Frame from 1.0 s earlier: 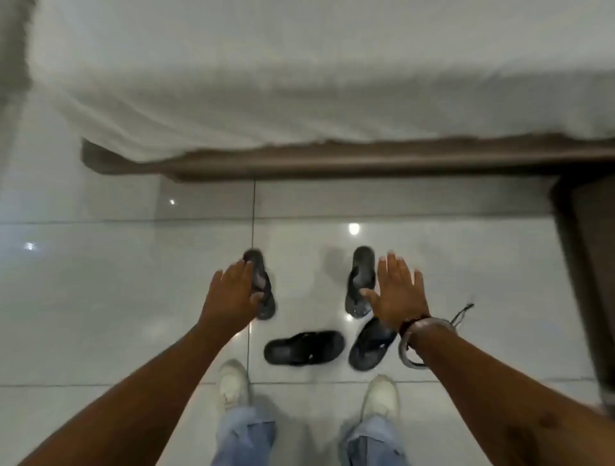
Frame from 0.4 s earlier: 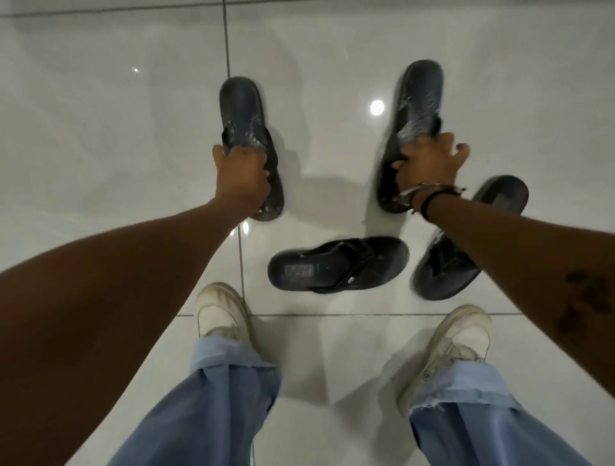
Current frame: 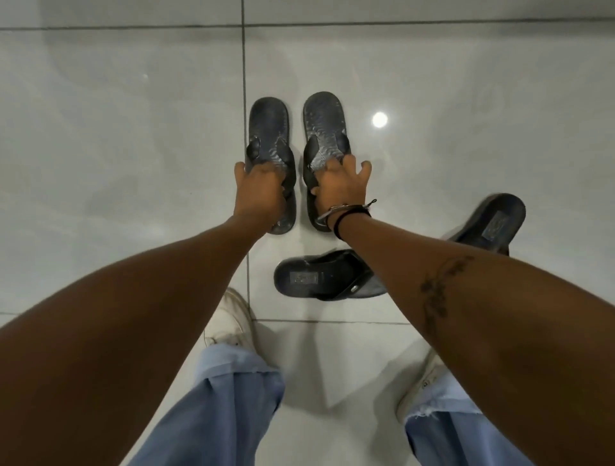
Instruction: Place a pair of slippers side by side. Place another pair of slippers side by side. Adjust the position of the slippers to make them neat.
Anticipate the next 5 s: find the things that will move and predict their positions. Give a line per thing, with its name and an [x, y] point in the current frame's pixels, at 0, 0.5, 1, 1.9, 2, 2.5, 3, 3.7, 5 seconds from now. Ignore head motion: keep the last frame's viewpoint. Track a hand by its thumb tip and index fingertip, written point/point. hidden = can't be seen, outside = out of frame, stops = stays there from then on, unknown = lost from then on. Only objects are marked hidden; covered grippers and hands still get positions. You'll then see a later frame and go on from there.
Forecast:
worn patterned black flip-flop: [271, 163] [273, 164] [273, 164] [271, 160] [270, 160] [271, 158] [274, 166] [213, 80] [236, 87]
worn patterned black flip-flop: [326, 160] [327, 160] [327, 160] [327, 160] [327, 160] [328, 171] [335, 181] [260, 98] [281, 91]
black flip-flop with heel label: [336, 275] [340, 272] [446, 267] [459, 184] [459, 184] [459, 184] [459, 184] [459, 184] [462, 196]
black flip-flop with heel label: [483, 235] [477, 253] [541, 208] [534, 173] [534, 173] [534, 173] [534, 173] [534, 173] [535, 187]
left hand: [277, 185]/[282, 182] [368, 261]/[344, 269] [488, 275]/[477, 279] [314, 144]/[290, 152] [308, 151]/[288, 160] [310, 180]/[305, 173] [313, 190]/[311, 179] [238, 68]/[230, 85] [394, 153]/[374, 123]
right hand: [322, 184]/[321, 175] [441, 270]/[458, 262] [532, 245]/[522, 242] [382, 177]/[394, 131] [365, 172]/[387, 125] [350, 174]/[386, 118] [355, 173]/[385, 119] [355, 174]/[385, 119] [492, 211]/[499, 208]

